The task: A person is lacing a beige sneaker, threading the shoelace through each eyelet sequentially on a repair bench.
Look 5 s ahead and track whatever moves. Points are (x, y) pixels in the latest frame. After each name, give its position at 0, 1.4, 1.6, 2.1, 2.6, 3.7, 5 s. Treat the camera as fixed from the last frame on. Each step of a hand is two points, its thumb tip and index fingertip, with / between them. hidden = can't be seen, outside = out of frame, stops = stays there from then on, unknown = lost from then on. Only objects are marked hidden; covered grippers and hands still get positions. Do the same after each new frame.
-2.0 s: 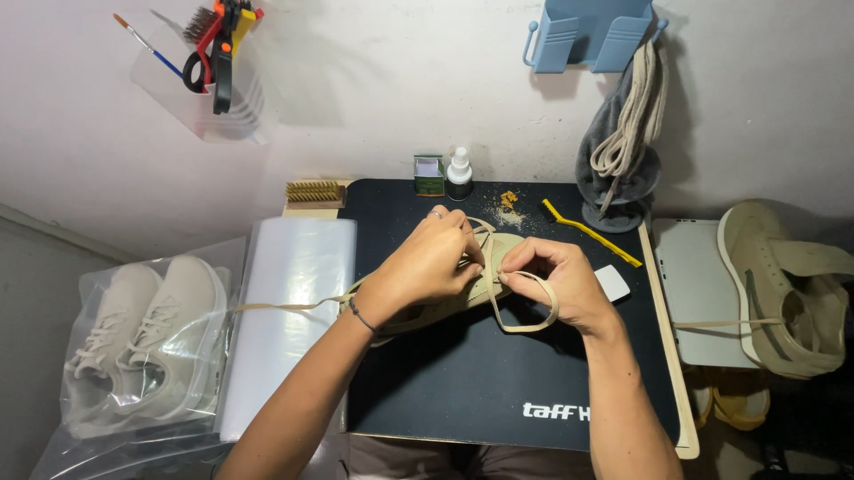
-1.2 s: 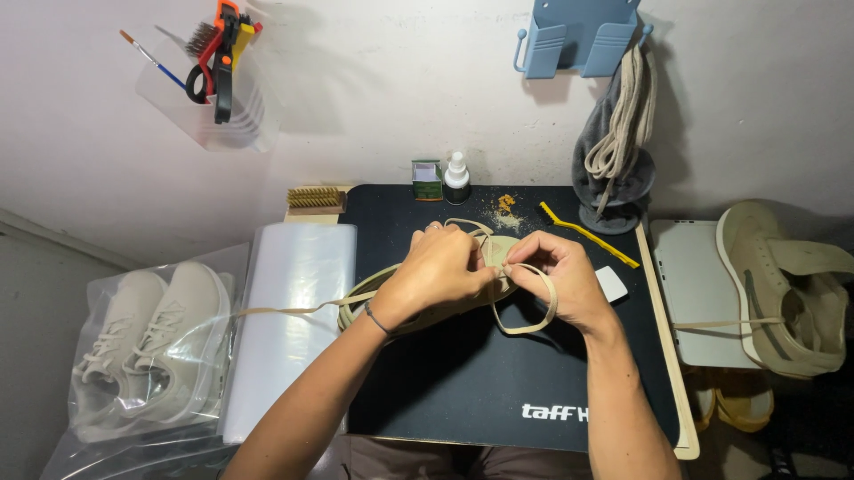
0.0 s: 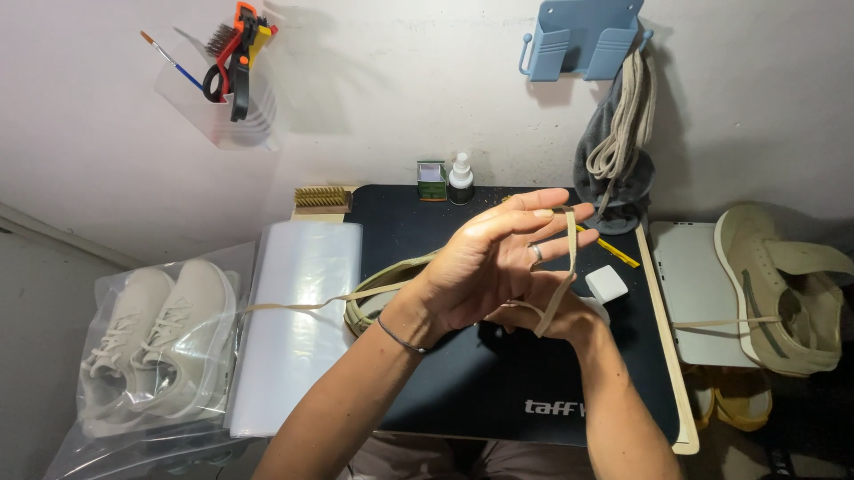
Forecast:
beige sneaker: (407, 283) (462, 286) (463, 286) (463, 286) (465, 287) (440, 281) (439, 278)
flat beige shoelace: (570, 253) (505, 283) (507, 284) (507, 286) (507, 285) (441, 270) (440, 268)
left hand: (547, 218)/(568, 198) (476, 284)/(474, 279) (475, 285)/(472, 283) (476, 288)/(472, 286) (473, 283)/(468, 282) (318, 299)/(314, 304) (343, 280)/(331, 288)
right hand: (489, 317)/(496, 315) (498, 285)/(499, 280) stops

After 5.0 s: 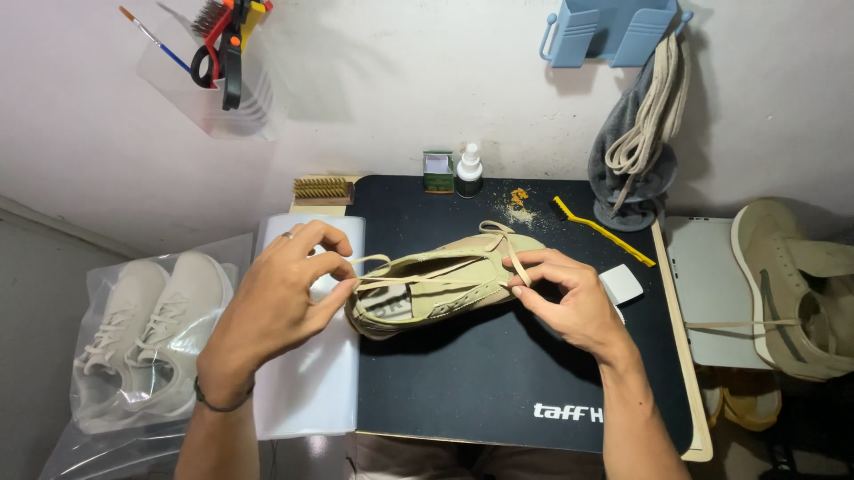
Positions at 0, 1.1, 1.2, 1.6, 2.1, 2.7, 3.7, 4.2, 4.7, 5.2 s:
flat beige shoelace: (454, 271) (503, 255) (502, 256) (477, 262) (457, 274) (457, 279) (433, 262) (425, 258) (427, 269) (488, 258)
left hand: (350, 284)/(337, 292) (441, 293)/(437, 293) (435, 290)/(431, 290) (393, 290)/(386, 300) (345, 318)/(329, 330) (396, 296)/(388, 286) (353, 265)/(374, 275) (312, 261)/(327, 277) (335, 280)/(332, 262) (439, 306)/(441, 300)
right hand: (514, 289)/(508, 284) (522, 285)/(534, 299) (522, 290)/(537, 302) (530, 284)/(547, 301) (529, 266)/(537, 291) (550, 234)/(523, 262) (517, 260)/(517, 277) (517, 256)/(509, 270) (531, 238)/(510, 247) (515, 257)/(507, 271)

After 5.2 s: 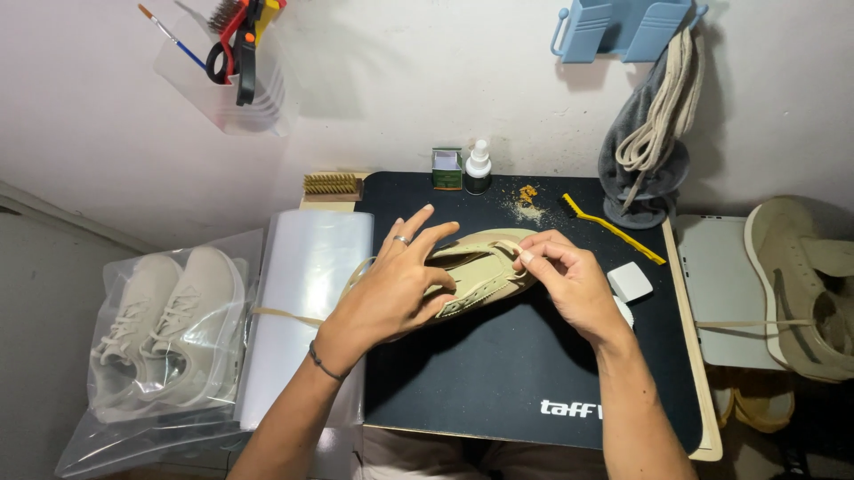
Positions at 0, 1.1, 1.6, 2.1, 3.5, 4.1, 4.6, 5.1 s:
beige sneaker: (464, 279) (472, 275) (459, 276) (459, 277) (460, 278) (462, 277) (473, 276) (488, 275)
flat beige shoelace: (496, 253) (491, 253) (471, 272) (455, 285) (445, 283) (447, 280) (428, 281) (436, 289)
left hand: (447, 301)/(448, 294) (462, 298)/(449, 312) (417, 301)/(398, 317) (399, 303)/(386, 323) (366, 269)/(371, 275) (421, 336)/(412, 308) (384, 288)/(398, 283) (408, 292)/(411, 288)
right hand: (523, 252)/(515, 267) (516, 250)/(508, 263) (507, 262)/(505, 268) (510, 258)/(505, 261) (507, 261)/(500, 253) (527, 247)/(549, 229) (555, 241)/(564, 218) (579, 240)/(580, 220)

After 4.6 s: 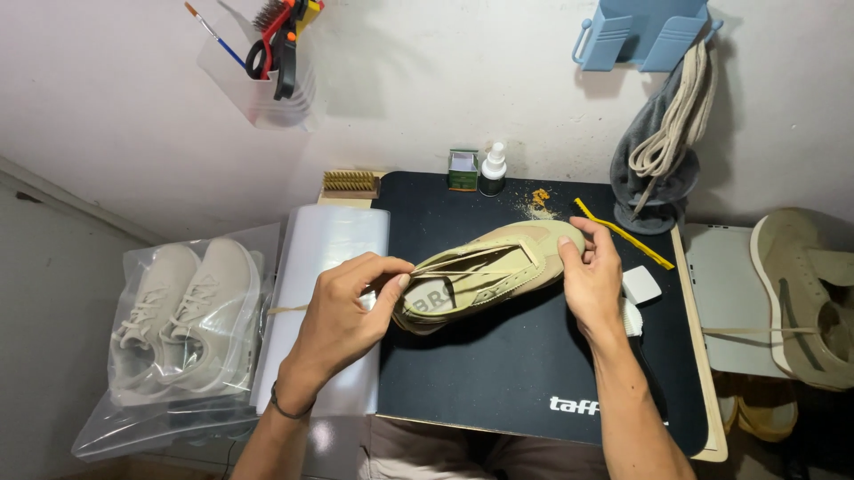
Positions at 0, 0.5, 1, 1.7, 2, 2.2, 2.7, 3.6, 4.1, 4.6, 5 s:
flat beige shoelace: (447, 273) (453, 281) (437, 278) (515, 207) (527, 193) (522, 215) (533, 188) (501, 219) (502, 214) (504, 215) (508, 218)
left hand: (405, 279)/(418, 274) (428, 283)/(429, 281) (427, 270)/(422, 291) (446, 224)/(440, 245) (480, 190)/(477, 222) (510, 210)/(497, 235) (459, 187)/(463, 218) (504, 216)/(512, 212) (502, 206)/(507, 203) (502, 204)/(511, 205) (506, 204)/(515, 209)
right hand: (566, 242)/(574, 221) (589, 241)/(591, 222) (443, 286)/(449, 295) (596, 192)/(601, 221) (579, 201)/(577, 208) (545, 208)/(518, 185) (623, 178)/(593, 207) (505, 222)/(496, 221) (510, 223)/(501, 217) (512, 223)/(506, 207) (520, 218)/(502, 213)

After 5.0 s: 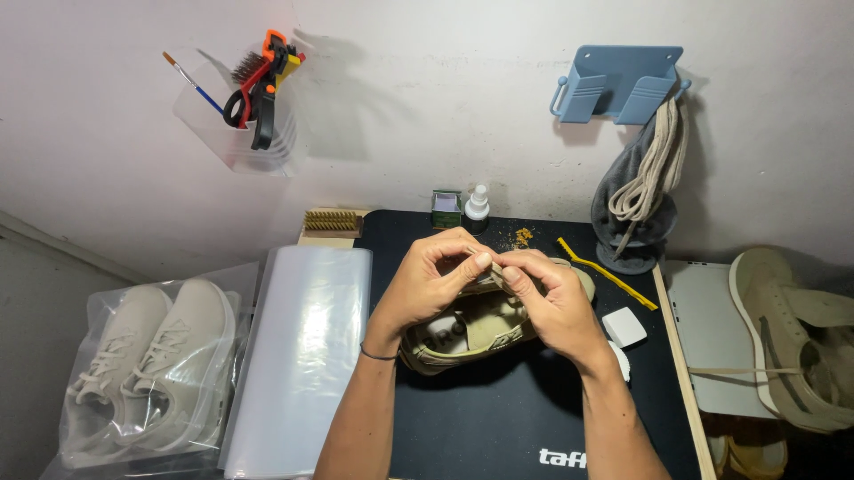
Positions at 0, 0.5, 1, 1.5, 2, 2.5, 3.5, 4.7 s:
flat beige shoelace: (495, 268) (496, 272) (467, 275) (424, 286) (413, 299) (399, 303) (398, 293) (435, 317)
left hand: (493, 255)/(502, 259) (497, 251)/(504, 263) (442, 249)/(458, 261) (380, 265)/(403, 267) (385, 284)/(401, 287) (376, 274)/(398, 285) (318, 276)/(341, 284) (432, 316)/(418, 334)
right hand: (507, 267)/(489, 261) (496, 277)/(489, 287) (495, 287)/(488, 306) (459, 289)/(451, 295) (431, 299)/(408, 279) (405, 326)/(409, 345) (457, 300)/(460, 337) (434, 323)/(452, 351)

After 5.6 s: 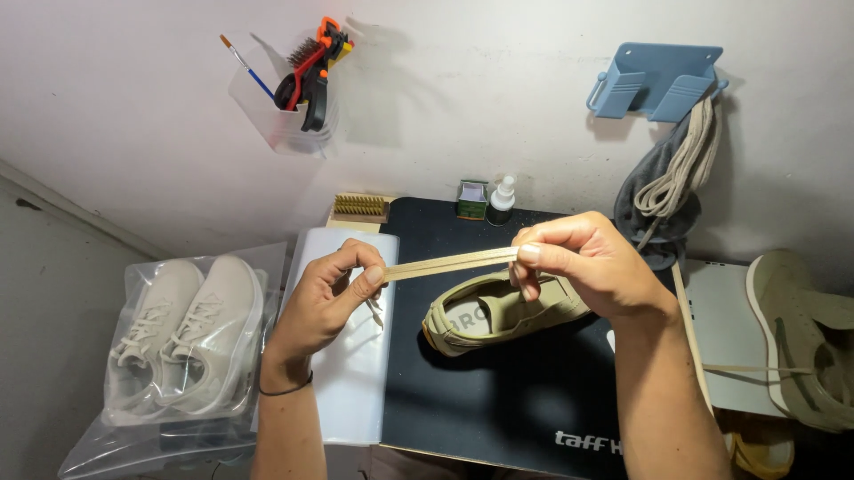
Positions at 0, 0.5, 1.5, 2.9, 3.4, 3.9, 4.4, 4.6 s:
beige sneaker: (515, 307) (515, 307) (515, 307) (515, 307) (515, 307) (528, 297) (531, 299) (537, 298)
flat beige shoelace: (454, 263) (461, 273) (454, 273) (495, 291) (565, 348) (586, 379) (637, 373) (639, 365)
left hand: (382, 270)/(382, 291) (449, 263)/(471, 255) (385, 259)/(381, 293) (412, 319)/(407, 326) (430, 302)/(451, 281) (505, 304)/(484, 312) (496, 305)/(486, 310) (516, 276)/(519, 286)
right hand: (521, 248)/(517, 282) (468, 274)/(479, 307) (499, 270)/(514, 300) (568, 267)/(561, 270) (610, 367)/(594, 373) (629, 420)/(604, 403) (665, 414)/(680, 440) (666, 412)/(671, 404)

